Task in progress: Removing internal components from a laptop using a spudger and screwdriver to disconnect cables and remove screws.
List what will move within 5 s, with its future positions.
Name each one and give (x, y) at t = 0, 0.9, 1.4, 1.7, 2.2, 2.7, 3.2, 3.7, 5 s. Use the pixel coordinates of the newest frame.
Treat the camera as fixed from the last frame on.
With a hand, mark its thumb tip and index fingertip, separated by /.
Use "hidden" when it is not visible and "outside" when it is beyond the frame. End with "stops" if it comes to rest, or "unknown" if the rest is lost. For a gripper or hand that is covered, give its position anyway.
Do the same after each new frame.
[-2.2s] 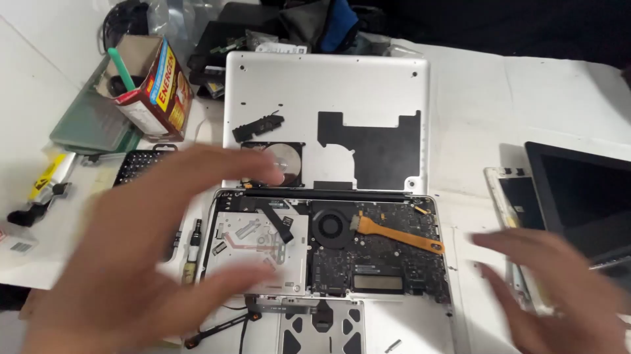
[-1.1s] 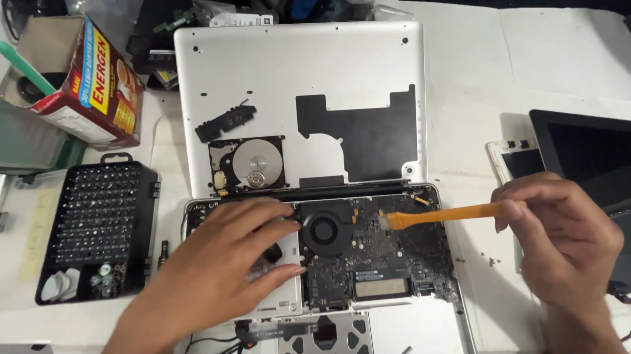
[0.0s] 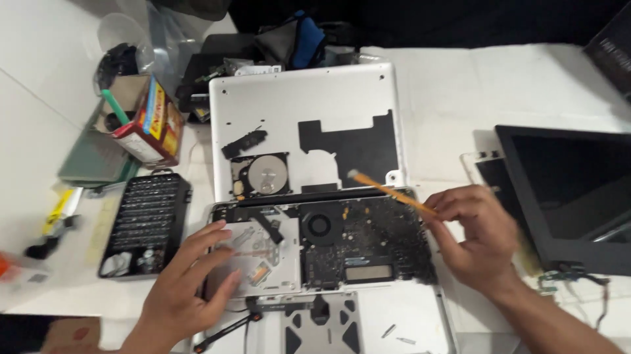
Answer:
orange-handled cleaning brush: (396, 195) (402, 206) (412, 200) (447, 181) (372, 181) (384, 181) (380, 194) (357, 190) (380, 208)
left hand: (234, 274)/(233, 256) (255, 279)/(246, 259) (273, 258)/(262, 233) (318, 202)/(315, 180) (335, 239)/(339, 209) (332, 247)/(338, 204) (333, 253)/(340, 209) (333, 249)/(338, 211) (326, 237)/(335, 197)
right hand: (425, 213)/(439, 214) (422, 219)/(428, 215) (431, 209)/(440, 203) (487, 176)/(496, 172) (382, 171)/(383, 158) (370, 199)/(369, 189) (361, 215)/(364, 208) (341, 205)/(350, 197) (361, 219)/(351, 214)

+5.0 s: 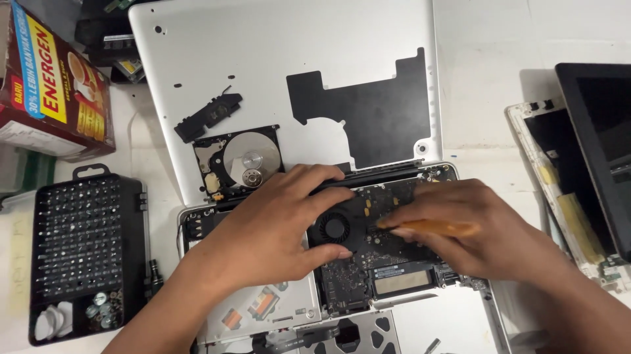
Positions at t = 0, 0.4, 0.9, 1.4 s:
orange-handled cleaning brush: (430, 226) (424, 240) (450, 222) (439, 190)
left hand: (348, 256)/(351, 194) (344, 251)/(353, 195) (344, 236)/(349, 192) (342, 238)/(351, 195)
right hand: (398, 235)/(382, 227) (389, 245)/(377, 232) (409, 229)/(391, 222) (421, 213)/(412, 210)

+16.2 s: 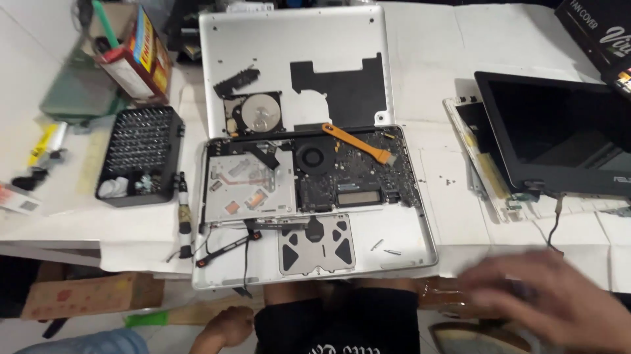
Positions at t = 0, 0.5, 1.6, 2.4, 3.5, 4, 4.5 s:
orange-handled cleaning brush: (360, 145) (351, 143) (382, 119) (365, 140) (366, 137) (370, 133) (371, 136)
left hand: (255, 325)/(253, 332) (298, 168)/(303, 156) (313, 137)/(313, 135) (320, 134)/(319, 136) (316, 133)/(316, 133) (318, 135)/(317, 132) (316, 129)/(316, 133)
right hand: (468, 294)/(452, 284) (364, 154)/(363, 146) (379, 140)/(370, 123) (360, 151)/(354, 148) (362, 148)/(354, 147) stops

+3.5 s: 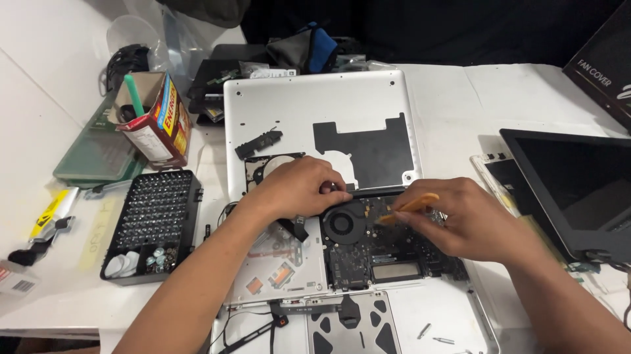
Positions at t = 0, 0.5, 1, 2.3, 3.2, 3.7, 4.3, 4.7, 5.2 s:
orange-handled cleaning brush: (408, 208) (413, 205) (415, 208) (442, 187) (451, 188) (458, 228) (418, 201) (388, 224) (424, 160)
right hand: (402, 218)/(392, 216) (406, 218)/(394, 215) (406, 218)/(394, 216) (429, 191)/(427, 197) (443, 197)/(433, 198) (450, 237)/(442, 243) (408, 214)/(400, 215) (387, 231)/(381, 231) (423, 159)/(418, 152)

